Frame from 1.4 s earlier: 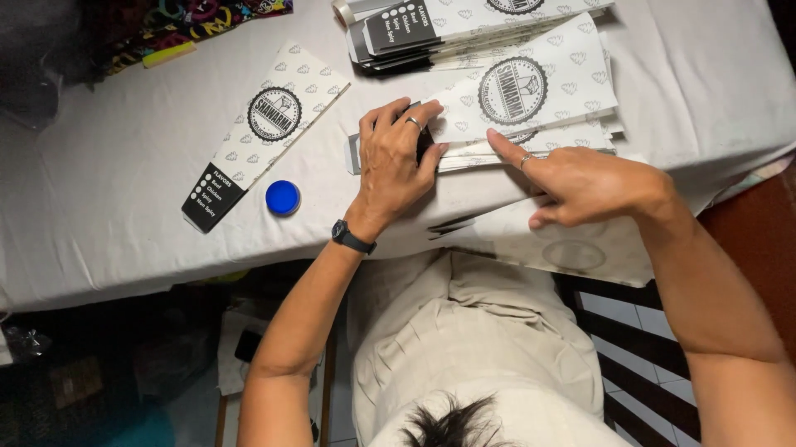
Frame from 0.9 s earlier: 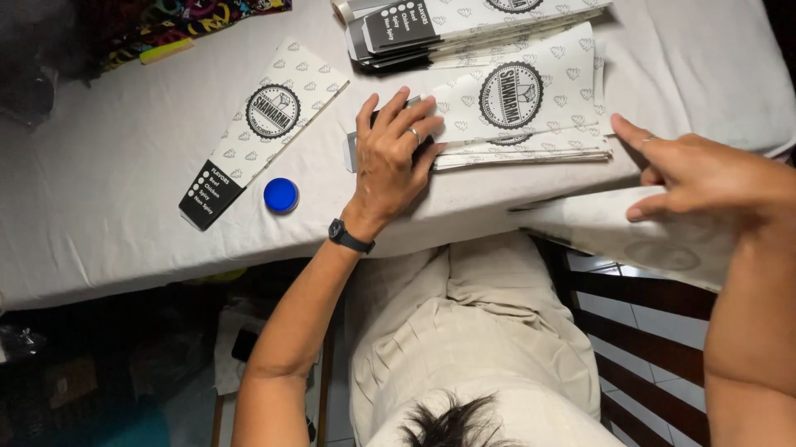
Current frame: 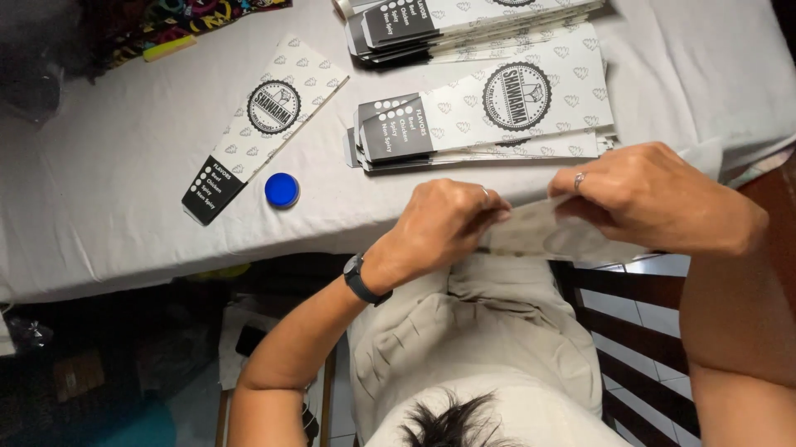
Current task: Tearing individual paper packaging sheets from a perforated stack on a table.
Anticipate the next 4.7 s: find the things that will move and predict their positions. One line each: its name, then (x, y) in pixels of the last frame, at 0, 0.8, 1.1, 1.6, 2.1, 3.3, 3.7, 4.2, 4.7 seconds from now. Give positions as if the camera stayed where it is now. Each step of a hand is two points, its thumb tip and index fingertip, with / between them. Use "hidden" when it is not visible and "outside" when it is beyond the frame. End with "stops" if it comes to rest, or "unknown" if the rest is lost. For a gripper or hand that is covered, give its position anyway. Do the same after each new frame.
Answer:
bunch of printed shawarma wrappers: (547, 233) (514, 214) (527, 275) (559, 256) (552, 227) (531, 227) (512, 239) (524, 278) (582, 331)
printed shawarma wrapper sheet: hidden hidden (485, 106) (506, 86) (504, 107) stops
printed shawarma wrapper sheet: hidden hidden hidden hidden hidden hidden hidden (490, 178) (502, 73)
left hand: (504, 214)/(503, 212) (494, 206)/(481, 199) (436, 34)/(424, 41) (457, 114)/(440, 112) (442, 135)/(444, 102) (504, 225)/(497, 224) (507, 225)/(493, 222) (476, 111)/(462, 110) (431, 25)/(429, 21)
right hand: (571, 203)/(561, 196) (520, 203)/(540, 182) (569, 350)/(575, 340) (584, 245)/(555, 195) (542, 218)/(495, 146) (558, 224)/(538, 195) (530, 214)/(526, 197) (583, 295)/(592, 270) (635, 285)/(607, 279)

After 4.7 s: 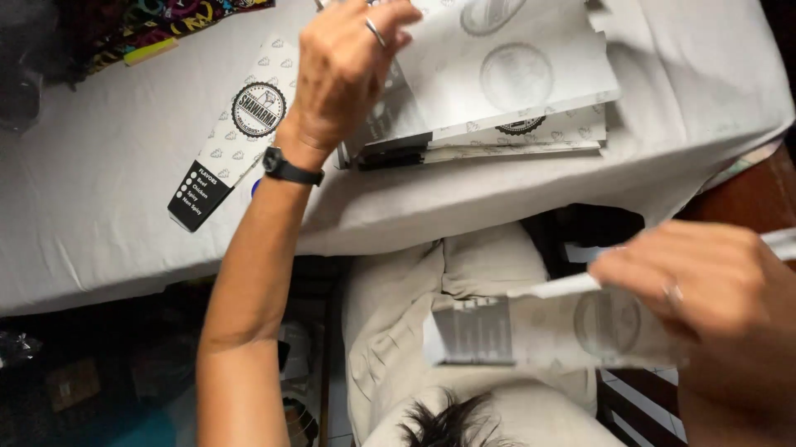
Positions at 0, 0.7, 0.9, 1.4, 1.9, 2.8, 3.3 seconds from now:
bunch of printed shawarma wrappers: (572, 327) (534, 220) (551, 217) (621, 230) (590, 242) (515, 248) (517, 32)
printed shawarma wrapper sheet: (485, 68) (486, 89) (486, 90) (487, 101) stops
printed shawarma wrapper sheet: hidden hidden hidden hidden hidden (513, 159) (473, 296)
left hand: (413, 22)/(411, 18) (411, 123)/(414, 61) (414, 143)/(396, 60) (420, 166)/(403, 75) (491, 183)/(477, 104) (456, 158)/(451, 159) (430, 259)/(429, 258)
right hand: (624, 279)/(596, 273) (476, 196)/(488, 136) (492, 181)/(512, 133) (604, 187)/(618, 145) (583, 235)/(594, 204) (559, 272)/(568, 243) (592, 38)/outside

